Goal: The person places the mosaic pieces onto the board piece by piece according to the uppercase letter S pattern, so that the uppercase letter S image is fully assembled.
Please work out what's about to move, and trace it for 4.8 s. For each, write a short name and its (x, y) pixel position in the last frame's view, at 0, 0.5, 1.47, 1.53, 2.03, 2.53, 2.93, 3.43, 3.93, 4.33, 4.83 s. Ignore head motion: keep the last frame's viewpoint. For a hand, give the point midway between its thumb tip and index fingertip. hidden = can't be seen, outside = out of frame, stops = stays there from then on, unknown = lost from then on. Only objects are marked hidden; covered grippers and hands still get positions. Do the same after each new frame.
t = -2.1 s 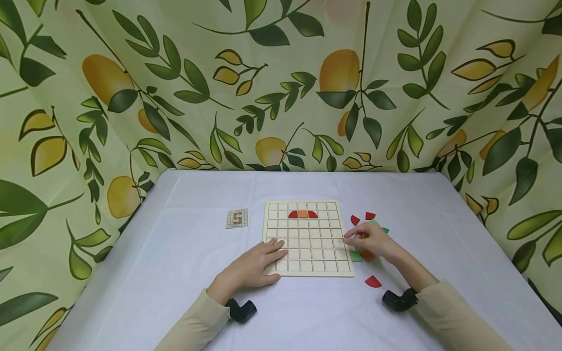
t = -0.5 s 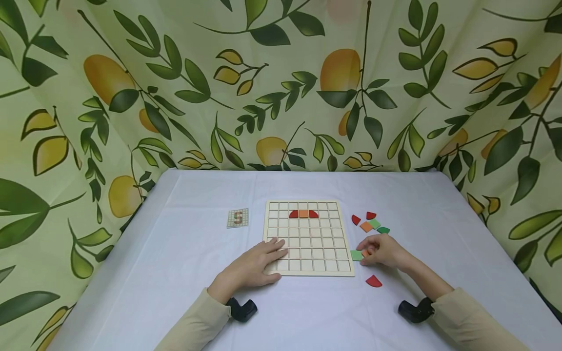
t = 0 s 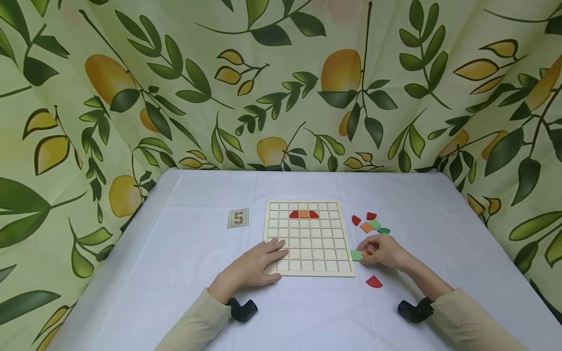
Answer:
light green square tile: (357, 255) (356, 252) (342, 242) (341, 241) (333, 236) (325, 231) (317, 228) (307, 225) (300, 224) (296, 222) (294, 223)
right hand: (364, 260) (364, 257) (348, 245) (347, 244) (339, 239) (332, 235) (323, 232) (313, 229) (306, 227) (302, 225) (299, 225)

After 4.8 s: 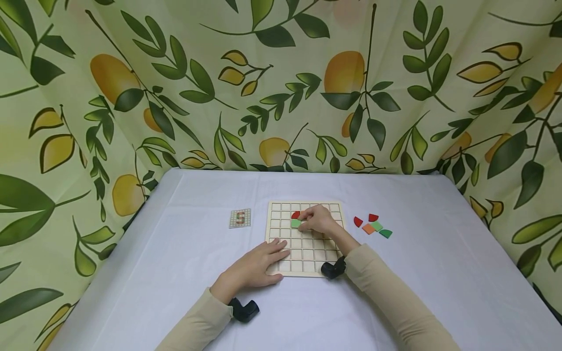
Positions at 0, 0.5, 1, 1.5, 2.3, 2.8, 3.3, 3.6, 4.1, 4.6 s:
right hand: (301, 226) (301, 225) (306, 227) (318, 228) (356, 236) (379, 235) (395, 235) (394, 237) (388, 239) (386, 244)

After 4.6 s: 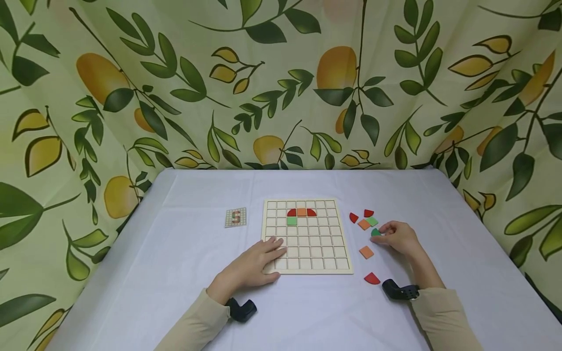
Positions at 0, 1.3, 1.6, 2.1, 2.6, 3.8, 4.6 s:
dark green quarter-circle tile: (376, 233) (355, 232) (347, 233) (336, 235) (326, 234) (297, 230) (292, 230)
right hand: (382, 239) (361, 236) (354, 237) (342, 238) (331, 238) (301, 234) (296, 233)

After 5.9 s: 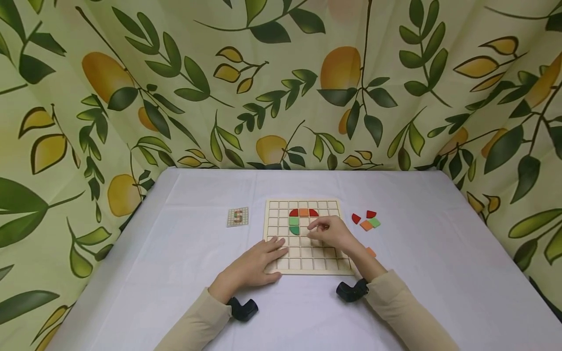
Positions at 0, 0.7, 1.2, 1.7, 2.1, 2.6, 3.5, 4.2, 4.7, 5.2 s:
orange square tile: (371, 252) (371, 252) (371, 252) (371, 252) (371, 252) (368, 254) (368, 253) (360, 248) (349, 243) (339, 241)
right hand: (311, 234) (332, 239) (348, 243) (360, 247) (368, 254) (373, 256) (374, 257) (367, 253) (356, 248) (345, 245)

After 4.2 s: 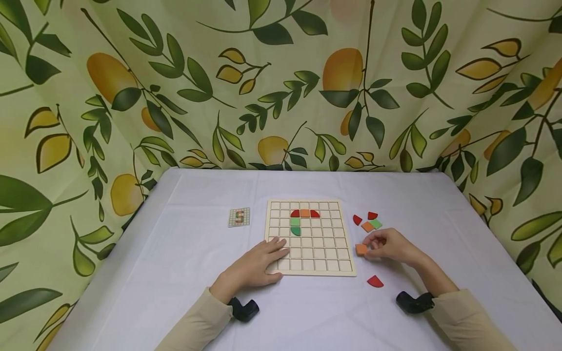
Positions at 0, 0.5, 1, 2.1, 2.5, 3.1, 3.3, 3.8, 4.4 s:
orange square tile: (361, 250) (350, 244) (340, 242) (321, 235) (316, 233) (308, 231) stops
right hand: (368, 254) (357, 249) (347, 246) (327, 239) (322, 236) (314, 234) stops

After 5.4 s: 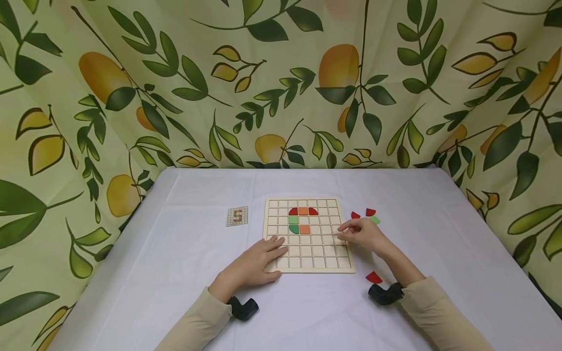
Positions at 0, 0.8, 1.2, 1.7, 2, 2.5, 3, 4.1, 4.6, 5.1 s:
red quarter-circle tile: (371, 213) (371, 213) (371, 213) (371, 213) (368, 211) (365, 210) (365, 210) (361, 211) (358, 214) (354, 215)
right hand: (343, 236) (369, 229) (380, 217) (382, 217) (376, 214) (370, 212) (370, 212) (366, 214) (362, 215) (357, 217)

